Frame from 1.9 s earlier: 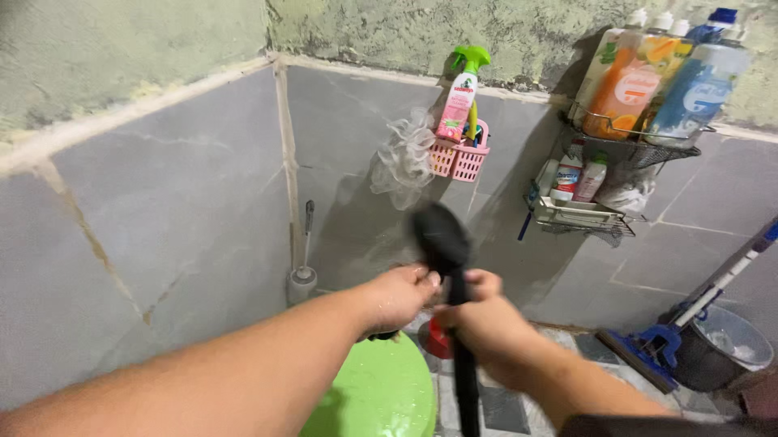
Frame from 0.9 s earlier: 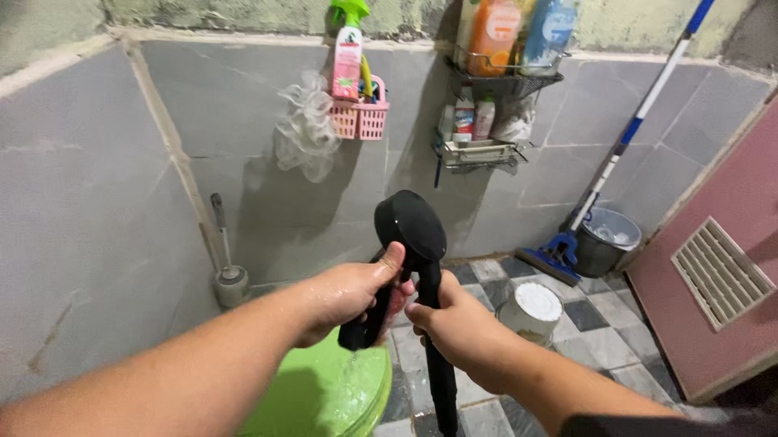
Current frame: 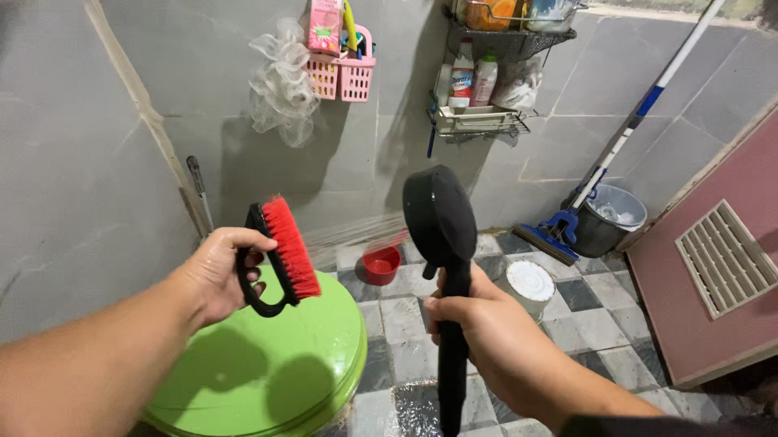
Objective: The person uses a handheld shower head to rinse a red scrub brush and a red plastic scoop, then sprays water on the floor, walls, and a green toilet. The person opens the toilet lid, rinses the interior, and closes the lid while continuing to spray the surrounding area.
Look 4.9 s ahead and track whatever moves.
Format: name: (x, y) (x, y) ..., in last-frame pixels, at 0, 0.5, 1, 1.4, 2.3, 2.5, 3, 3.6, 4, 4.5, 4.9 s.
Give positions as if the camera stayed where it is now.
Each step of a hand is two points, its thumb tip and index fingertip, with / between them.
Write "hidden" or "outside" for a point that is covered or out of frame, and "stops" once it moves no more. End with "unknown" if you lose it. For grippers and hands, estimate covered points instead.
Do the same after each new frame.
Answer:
black handheld shower head: (453, 259) (451, 235) (474, 200) (528, 182) (503, 140) (488, 114) (476, 67) (502, 122) (495, 105) (472, 119) (448, 109)
red and black scrub brush: (280, 255) (288, 250) (306, 247) (341, 269) (344, 191) (355, 126) (348, 42) (359, 47) (340, 38) outside (256, 11)
left hand: (268, 243)/(251, 246) (277, 233)/(286, 240) (268, 228)/(286, 239) (292, 260)/(310, 269) (332, 181)/(310, 181) (341, 110)/(316, 83) (348, 36)/(355, 14) (360, 60)/(365, 30) (334, 33)/(323, 1) outside (243, 17)/(226, 27)
right hand: (426, 299)/(435, 294) (427, 274)/(430, 264) (454, 232)/(461, 222) (506, 202)/(512, 197) (488, 165)/(487, 153) (475, 138)/(474, 115) (462, 93)/(463, 81) (494, 142)/(494, 137) (485, 124)/(479, 115) (468, 143)/(468, 136) (443, 134)/(442, 126)

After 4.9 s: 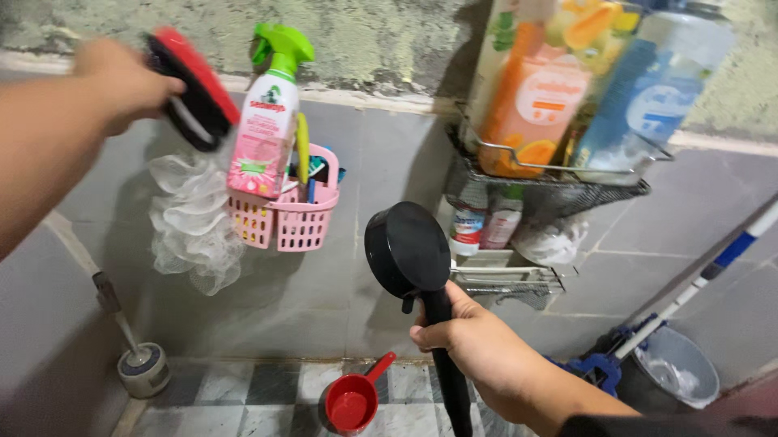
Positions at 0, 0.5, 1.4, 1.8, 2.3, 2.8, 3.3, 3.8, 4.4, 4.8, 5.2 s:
black handheld shower head: (430, 289) (411, 295) (573, 372) (669, 396) (669, 409) (677, 364) (646, 334) (603, 336) (535, 367) (525, 374) (538, 392)
red and black scrub brush: (192, 89) (216, 72) (502, 264) (540, 248) (530, 251) (526, 242) stops
red plastic scoop: (350, 403) (350, 403) (350, 403) (350, 403) (350, 403) (350, 403) (350, 403) (350, 403) (346, 397) (363, 427) (395, 392)
left hand: (182, 92)/(157, 102) (211, 65)/(190, 55) (480, 267)/(497, 238) (486, 230)/(501, 231) (483, 270)/(471, 267) (552, 270)/(556, 274) (448, 352)/(448, 354) (435, 288)/(464, 281) (339, 415)/(346, 410) (355, 418)/(378, 411) (395, 416)/(419, 403)
right hand: (414, 336)/(417, 317) (400, 341)/(394, 306) (548, 398)/(546, 373) (645, 427)/(644, 408) outside/(650, 424) (649, 389)/(653, 362) (616, 355)/(621, 346) (576, 358)/(585, 347) (521, 389)/(523, 362) (513, 400)/(513, 374) (533, 432)/(528, 412)

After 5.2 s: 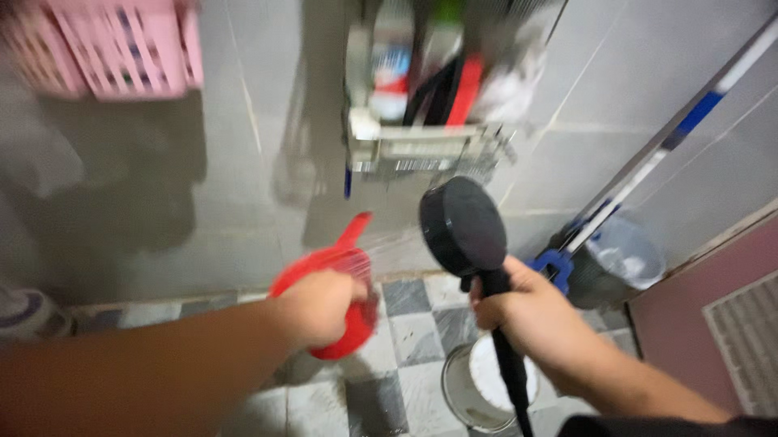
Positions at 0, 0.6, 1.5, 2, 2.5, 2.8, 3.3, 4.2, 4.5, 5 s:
black handheld shower head: (486, 269) (542, 227) (584, 278) (545, 403) outside hidden outside outside outside hidden
red plastic scoop: (328, 297) (362, 246) (417, 203) (259, 308) outside outside outside outside outside outside
left hand: (330, 323)/(360, 308) (315, 303)/(350, 279) (365, 220)/(422, 282) (261, 364)/(286, 385) outside outside outside outside outside outside
right hand: (479, 313)/(475, 293) (533, 262)/(528, 255) (564, 319)/(567, 341) outside/(486, 429) outside unknown

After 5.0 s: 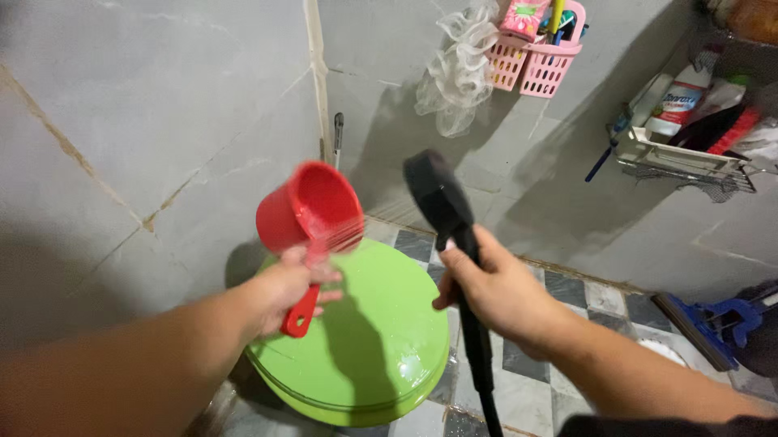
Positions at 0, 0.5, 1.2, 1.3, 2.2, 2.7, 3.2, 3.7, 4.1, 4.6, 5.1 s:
black handheld shower head: (457, 231) (511, 247) (763, 288) outside outside outside (756, 268) (647, 270) (522, 281) (467, 340) (458, 420)
red plastic scoop: (310, 212) (365, 265) (559, 249) (596, 243) (609, 203) (572, 246) (532, 212) (443, 246) (348, 254) (327, 252) (371, 251)
left hand: (329, 270)/(325, 255) (351, 290)/(350, 303) (552, 267)/(559, 273) (586, 263)/(591, 269) (582, 270)/(572, 255) (540, 284)/(528, 270) (500, 282)/(495, 245) (423, 298)/(416, 285) (327, 327)/(312, 310) (322, 312)/(319, 301) (375, 287)/(368, 281)
right hand: (446, 253)/(446, 259) (504, 254)/(501, 258) (757, 293)/(749, 295) outside outside outside (751, 281)/(744, 266) (642, 274)/(626, 279) (520, 300)/(519, 290) (460, 367)/(459, 322) outside/(453, 403)

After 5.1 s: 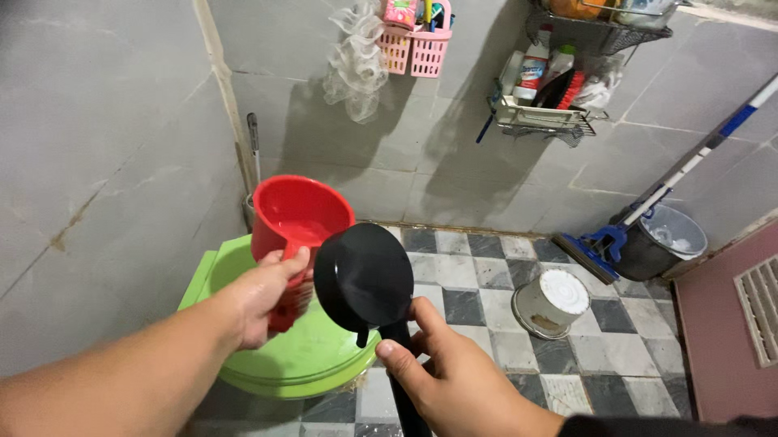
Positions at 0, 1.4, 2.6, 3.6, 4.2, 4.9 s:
black handheld shower head: (389, 325) hidden (627, 273) (690, 206) (733, 185) (715, 181)
red plastic scoop: (301, 223) (466, 279) (423, 255) (461, 180) (486, 189) (529, 176)
left hand: (309, 251)/(304, 253) (458, 300)/(456, 313) (422, 305)/(415, 301) (434, 261)/(441, 222) (491, 232)/(491, 233) (520, 200)/(512, 211)
right hand: (383, 346)/(385, 318) outside (613, 276)/(612, 281) (677, 205)/(688, 212) (718, 182)/(720, 200) (704, 182)/(709, 198)

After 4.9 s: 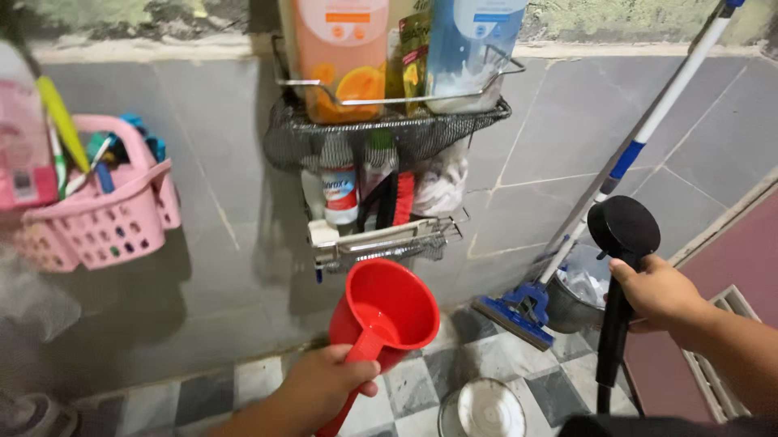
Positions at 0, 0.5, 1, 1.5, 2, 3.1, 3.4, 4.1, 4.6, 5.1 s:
black handheld shower head: (626, 257) (623, 261) (714, 314) (770, 396) (698, 386) outside outside outside outside (481, 418)
red plastic scoop: (384, 313) (382, 331) (414, 326) (421, 327) (439, 315) outside outside outside outside outside
left hand: (370, 370)/(370, 375) (362, 379)/(356, 383) (396, 364)/(387, 389) (406, 378)/(410, 393) (414, 362)/(424, 385) outside outside outside outside outside
right hand: (614, 264)/(625, 276) (615, 263)/(622, 280) (702, 315)/(700, 329) (758, 380)/(757, 399) (685, 382)/(677, 400) outside outside outside outside (470, 429)/(470, 431)

